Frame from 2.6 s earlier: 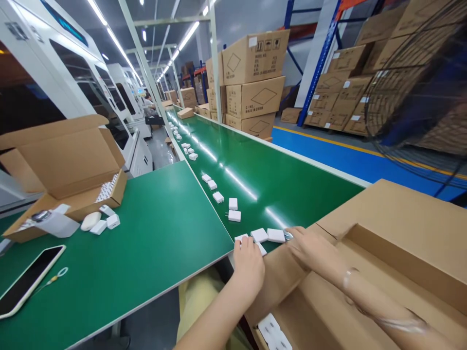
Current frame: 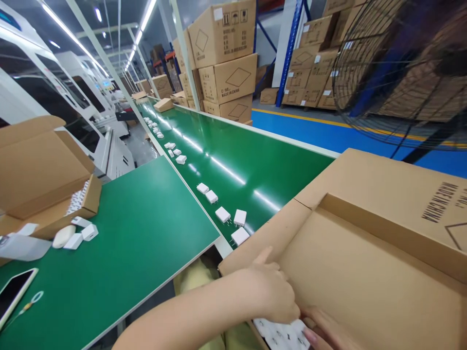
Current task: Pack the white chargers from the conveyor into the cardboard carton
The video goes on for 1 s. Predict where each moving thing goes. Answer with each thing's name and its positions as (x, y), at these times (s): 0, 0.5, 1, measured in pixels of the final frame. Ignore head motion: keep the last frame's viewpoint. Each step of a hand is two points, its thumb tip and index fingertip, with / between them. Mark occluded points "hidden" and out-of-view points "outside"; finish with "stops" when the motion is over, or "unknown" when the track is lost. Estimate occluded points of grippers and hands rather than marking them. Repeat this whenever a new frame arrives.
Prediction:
white charger: (240, 236) (241, 226) hidden
white charger: (240, 217) (239, 220) (229, 222)
white charger: (223, 214) (223, 214) (214, 201)
left hand: (292, 301)/(285, 303) (244, 238)/(243, 226) (214, 204)/(215, 196)

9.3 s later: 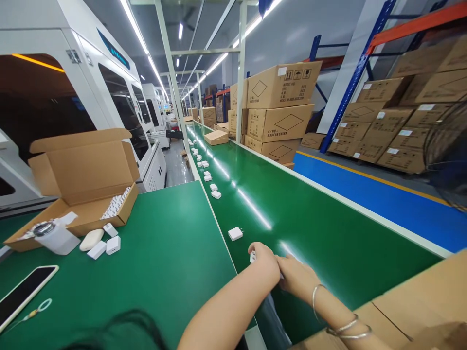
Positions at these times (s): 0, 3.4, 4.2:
left hand: (274, 272)/(274, 265) (227, 257)/(233, 254) (227, 262)/(235, 263)
right hand: (279, 273)/(276, 268) outside/(300, 327) unknown

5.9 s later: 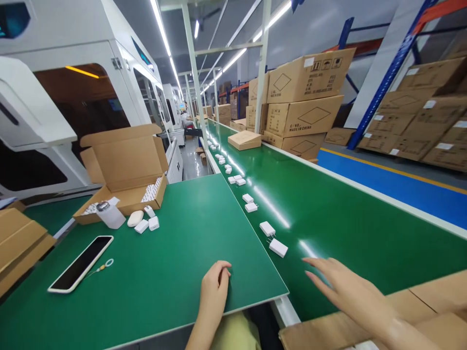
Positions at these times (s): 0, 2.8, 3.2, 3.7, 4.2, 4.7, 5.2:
white charger: (251, 207) (251, 207) (251, 207) (288, 260) (283, 252) (276, 234) (271, 219)
white charger: (247, 198) (247, 198) (247, 198) (247, 198) (274, 243) (270, 228) (267, 216)
left hand: (224, 265)/(233, 265) (217, 265)/(220, 262) (220, 265)/(225, 264) (218, 259)/(225, 263) (216, 258)/(225, 264) (214, 255)/(225, 264) (215, 254)/(225, 264)

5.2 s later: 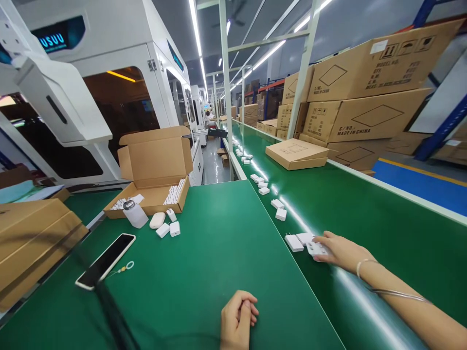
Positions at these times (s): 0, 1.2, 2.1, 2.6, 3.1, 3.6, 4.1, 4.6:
white charger: (294, 242) (294, 242) (294, 242) (294, 242) outside (364, 296) (343, 254) (378, 278)
white charger: (304, 238) (304, 238) (304, 238) (304, 238) (304, 238) (403, 297) (346, 270) (442, 342)
pair of white chargers: (279, 209) (279, 209) (279, 209) (279, 209) (279, 209) (279, 209) (356, 262) hidden
left hand: (246, 291)/(256, 303) (248, 299)/(253, 301) (250, 309)/(254, 305) outside outside/(363, 338) outside (314, 257)/(321, 250) (359, 294)/(350, 269)
right hand: (313, 251)/(312, 245) outside unknown

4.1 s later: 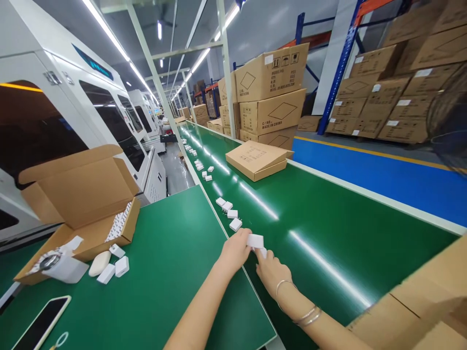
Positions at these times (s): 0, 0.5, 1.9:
white charger: (255, 241) (279, 251) (300, 301)
white charger: (262, 252) (308, 285) (309, 309)
pair of white chargers: (258, 249) hidden (303, 304)
left hand: (246, 246)/(251, 238) (279, 263)/(274, 244) (289, 313)/(293, 286)
right hand: (262, 264)/(258, 248) (318, 299)/(296, 276) (299, 312)/(294, 292)

